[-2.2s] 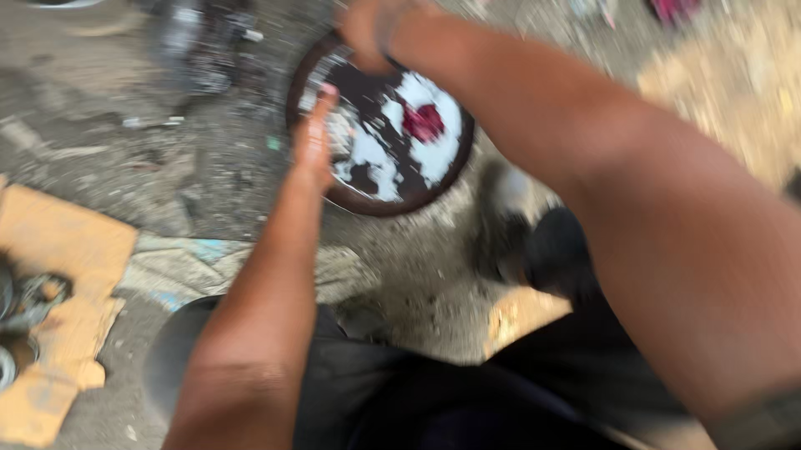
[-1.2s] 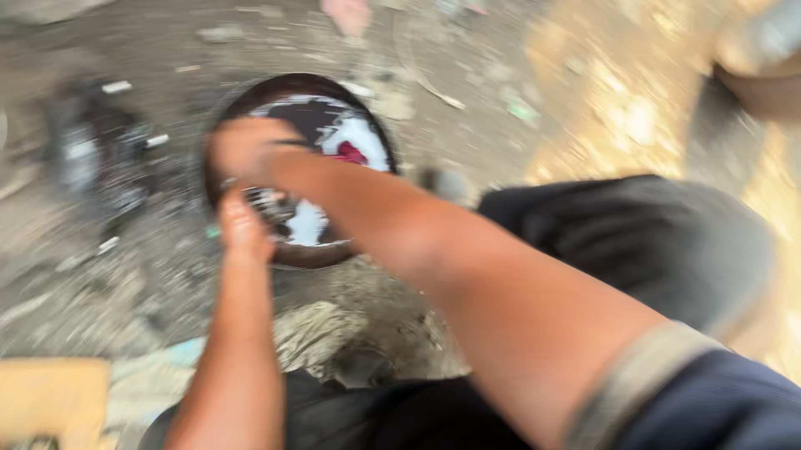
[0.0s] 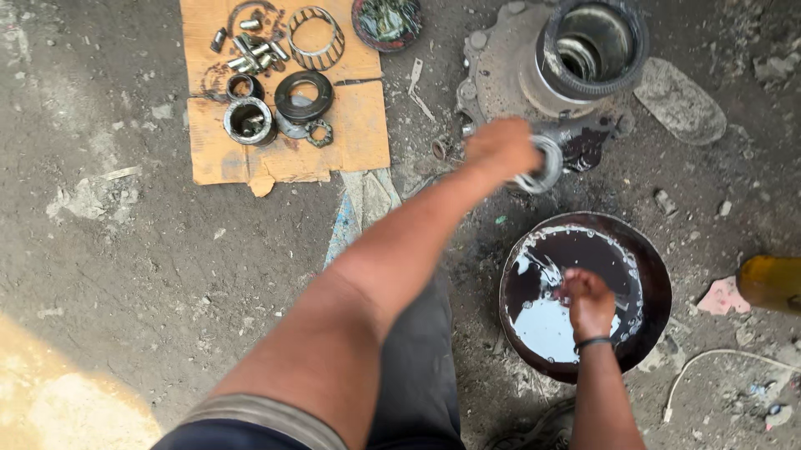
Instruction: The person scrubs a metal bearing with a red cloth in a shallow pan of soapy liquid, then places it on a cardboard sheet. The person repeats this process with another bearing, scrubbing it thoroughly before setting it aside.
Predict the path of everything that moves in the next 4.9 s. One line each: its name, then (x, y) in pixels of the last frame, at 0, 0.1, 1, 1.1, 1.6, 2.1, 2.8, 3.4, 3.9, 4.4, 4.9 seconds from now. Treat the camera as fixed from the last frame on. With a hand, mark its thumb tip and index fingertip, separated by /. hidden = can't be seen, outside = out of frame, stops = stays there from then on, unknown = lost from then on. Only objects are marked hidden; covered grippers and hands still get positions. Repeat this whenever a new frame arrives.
silver tapered roller bearing: (537, 162) (477, 130) (366, 122) stops
steel bearing inner race: (249, 121) (249, 121) (249, 121) (239, 96) (242, 99) (344, 67) (613, 260) (588, 272) stops
small red cloth: hidden hidden (580, 300) (579, 295) (598, 291) (606, 284) (630, 298) (625, 294) (606, 285) (605, 280) hidden
bunch of greasy steel rollers: (250, 125) (250, 125) (252, 109) (252, 108) (279, 133) (279, 133) (279, 133) (279, 133) (286, 126) (289, 118) (342, 120)
left hand: (534, 166)/(519, 153) (480, 130)/(458, 135) (278, 133)/(255, 119) (258, 127)/(253, 123) (255, 107)/(241, 107) (337, 60)/(330, 63) (600, 276)/(589, 272) (536, 134)/(533, 125) (293, 124)/(266, 110) (291, 118)/(278, 108) (268, 98)/(272, 107)
right hand: (572, 275)/(567, 276) (563, 289)/(560, 291) (539, 301)/(542, 305) (542, 301)/(546, 305) (557, 293)/(564, 297) (566, 277)/(570, 283) (613, 295)/(598, 287) (592, 275)/(590, 284) (569, 280)/(571, 283) (566, 276)/(570, 277) (563, 272)/(567, 274)

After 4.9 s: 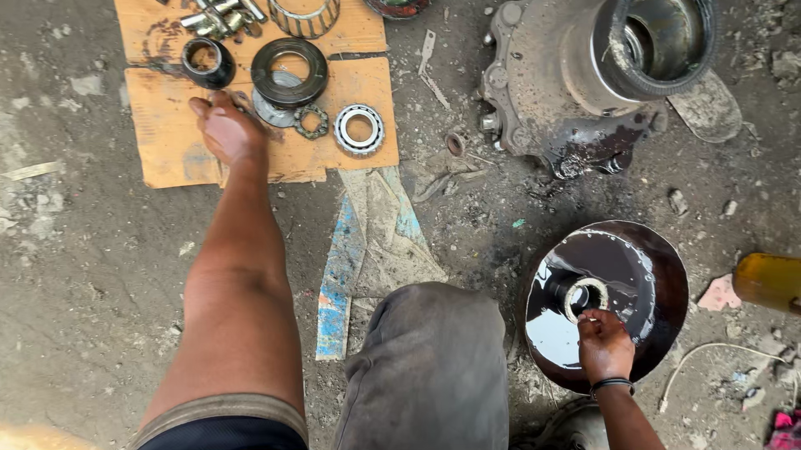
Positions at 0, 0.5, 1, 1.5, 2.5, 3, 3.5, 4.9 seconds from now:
bunch of greasy steel rollers: (318, 127) (400, 138) (602, 331) (547, 290) hidden hidden hidden hidden
bunch of shiny steel rollers: (229, 14) (229, 14) (229, 14) (229, 14) (229, 14) (221, 38) (230, 41) hidden
left hand: (218, 101)/(224, 112) (419, 136)/(422, 108) (649, 348)/(639, 340) (586, 155)/(566, 148) (237, 137)/(214, 135) (264, 147)/(238, 144) (262, 143)/(234, 141) (243, 134)/(215, 131)
right hand: (581, 319)/(582, 318) (594, 270)/(567, 275) (648, 327)/(625, 309) (562, 307)/(551, 305) (292, 105)/(290, 60) (269, 87)/(228, 47) (265, 81)/(248, 59) (652, 243)/(657, 251)

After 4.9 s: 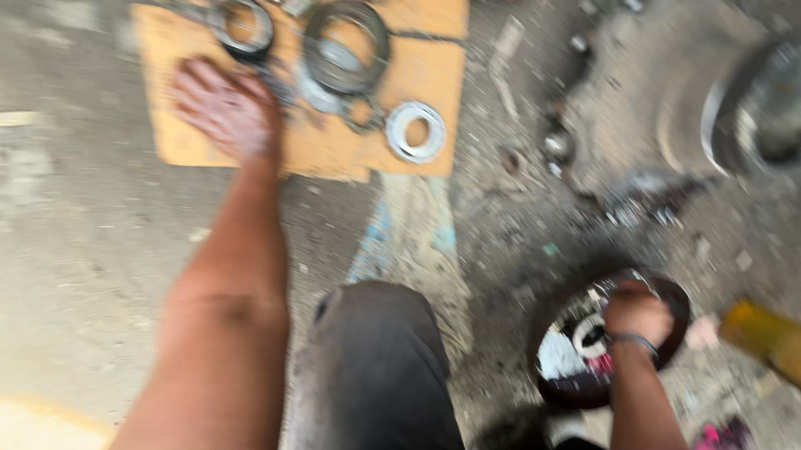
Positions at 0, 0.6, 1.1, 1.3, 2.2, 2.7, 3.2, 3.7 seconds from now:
bunch of shiny steel rollers: outside outside outside outside outside (428, 57) (570, 322) hidden
left hand: (236, 74)/(195, 60) (249, 83)/(206, 67) (256, 84)/(216, 67) (252, 80)/(214, 64) (248, 79)/(210, 65) (264, 96)/(225, 85) (256, 89)/(214, 64) (244, 112)/(203, 104)
right hand: (628, 289)/(629, 296) (285, 31)/outside (288, 7)/outside outside outside (452, 71)/(448, 53) (577, 325)/(576, 317) (484, 157)/(483, 138)

